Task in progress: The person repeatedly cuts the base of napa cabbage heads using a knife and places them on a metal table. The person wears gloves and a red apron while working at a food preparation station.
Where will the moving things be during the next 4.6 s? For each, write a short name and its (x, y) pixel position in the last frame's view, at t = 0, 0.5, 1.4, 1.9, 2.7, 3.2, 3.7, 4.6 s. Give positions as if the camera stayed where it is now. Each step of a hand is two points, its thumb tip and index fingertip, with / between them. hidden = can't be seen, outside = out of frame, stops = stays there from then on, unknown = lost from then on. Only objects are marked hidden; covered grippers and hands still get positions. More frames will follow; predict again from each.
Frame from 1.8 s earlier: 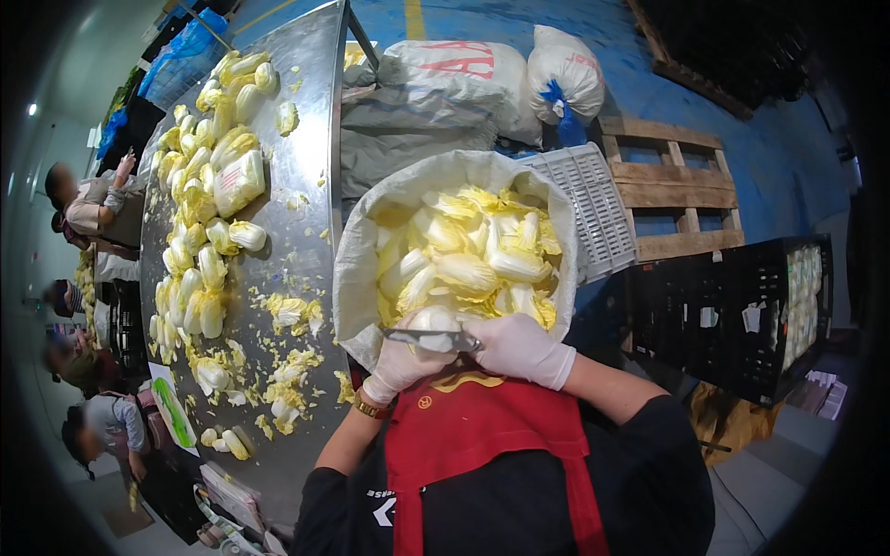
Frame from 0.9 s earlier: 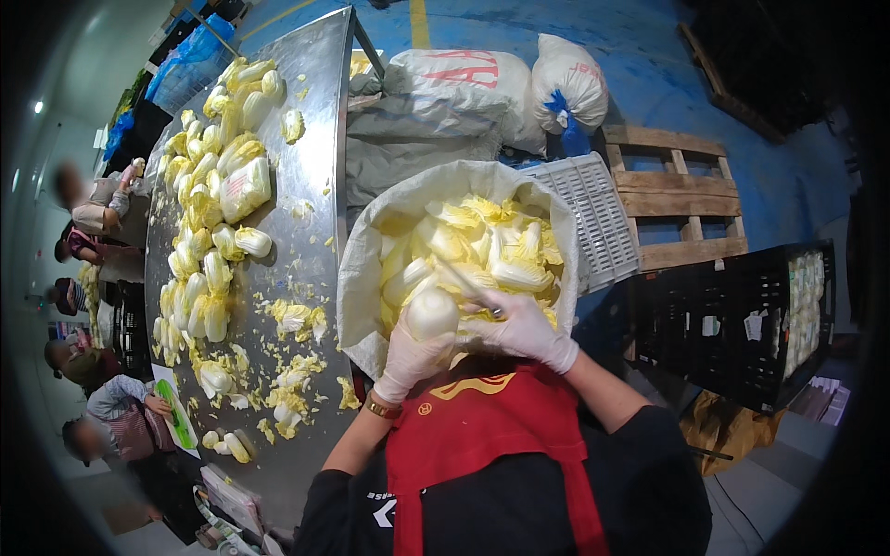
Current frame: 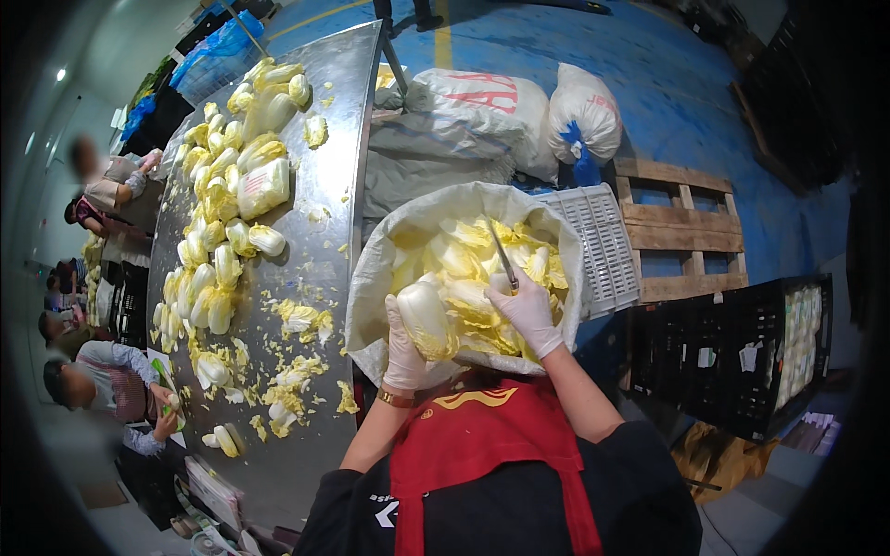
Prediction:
kitchen knife: (502, 256) (463, 278) (465, 292) (461, 302) (489, 253) (463, 280) (453, 296) (492, 256)
small napa cabbage head: (427, 318) (443, 308) (441, 312) (438, 315) (437, 330) (448, 345) (434, 313) (420, 319)
left hand: (386, 301)/(430, 289) (446, 299)/(443, 288) (420, 301)/(441, 288) (442, 313)/(451, 298) (428, 322)/(445, 306) (439, 330)/(462, 317) (407, 303)/(438, 290) (389, 300)/(421, 284)
right hand: (490, 292)/(505, 268) (450, 313)/(453, 295) (461, 316)/(467, 305) (454, 322)/(455, 296) (487, 285)/(495, 262) (478, 308)/(475, 302) (450, 323)/(452, 313) (485, 289)/(494, 271)

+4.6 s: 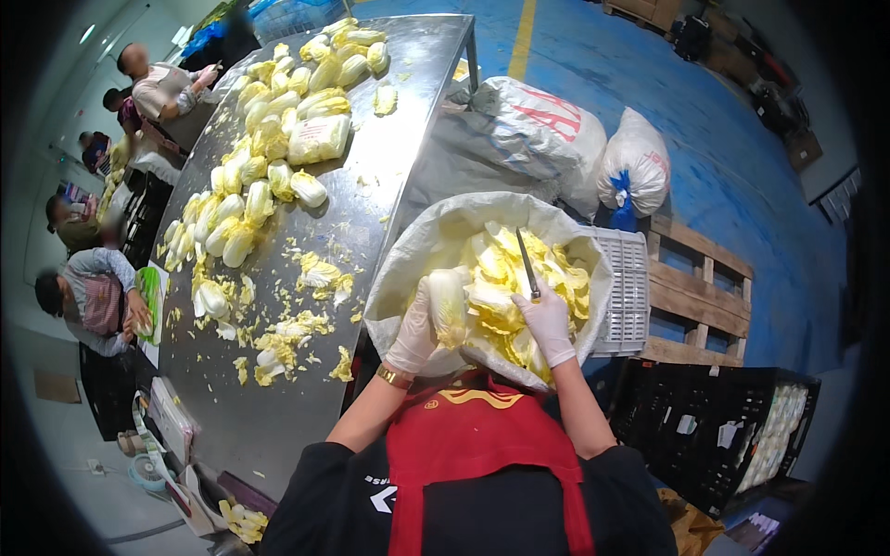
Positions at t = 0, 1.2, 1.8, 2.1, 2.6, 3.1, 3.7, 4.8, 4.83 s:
kitchen knife: (528, 267) (491, 291) (484, 290) (488, 285) (501, 281) (477, 285) (483, 285) (528, 296) (532, 291)
small napa cabbage head: (448, 306) (465, 315) (473, 316) (472, 319) (460, 299) (466, 307) (457, 300) (391, 287) (383, 284)
left hand: (425, 278)/(458, 272) (445, 296)/(473, 292) (486, 310)/(493, 304) (470, 312)/(479, 301) (429, 275)/(458, 271) (469, 297)/(475, 287) (458, 288)/(457, 279) (387, 277)/(400, 268) (377, 274)/(391, 266)
right hand: (514, 296)/(526, 282) (479, 321)/(485, 302) (483, 323)/(484, 304) (485, 324)/(488, 305) (491, 314)/(503, 293) (479, 324)/(483, 300) (472, 324)/(471, 315) (517, 322)/(526, 304) (520, 319)/(527, 303)

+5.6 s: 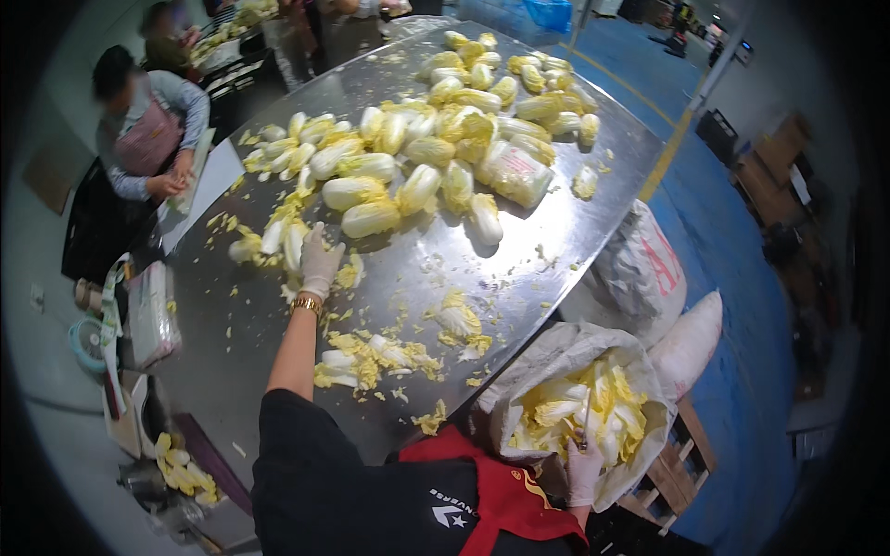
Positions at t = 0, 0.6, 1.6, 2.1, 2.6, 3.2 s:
kitchen knife: (585, 421) (570, 426) (612, 447) (576, 443) (563, 443) (612, 436)
large napa cabbage head: (370, 218) (395, 246) (613, 442) (592, 440) (597, 451) (614, 427)
left hand: (335, 247)/(311, 225) (385, 264)/(374, 248) (593, 458)/(603, 412) (560, 454)/(582, 417) (562, 463)/(577, 433) (573, 444)/(589, 404)
right hand: (570, 443)/(577, 434) (557, 446)/(566, 440) (602, 472)/(607, 465) (580, 471)/(583, 464) (577, 466)/(573, 463) (605, 458)/(602, 454)

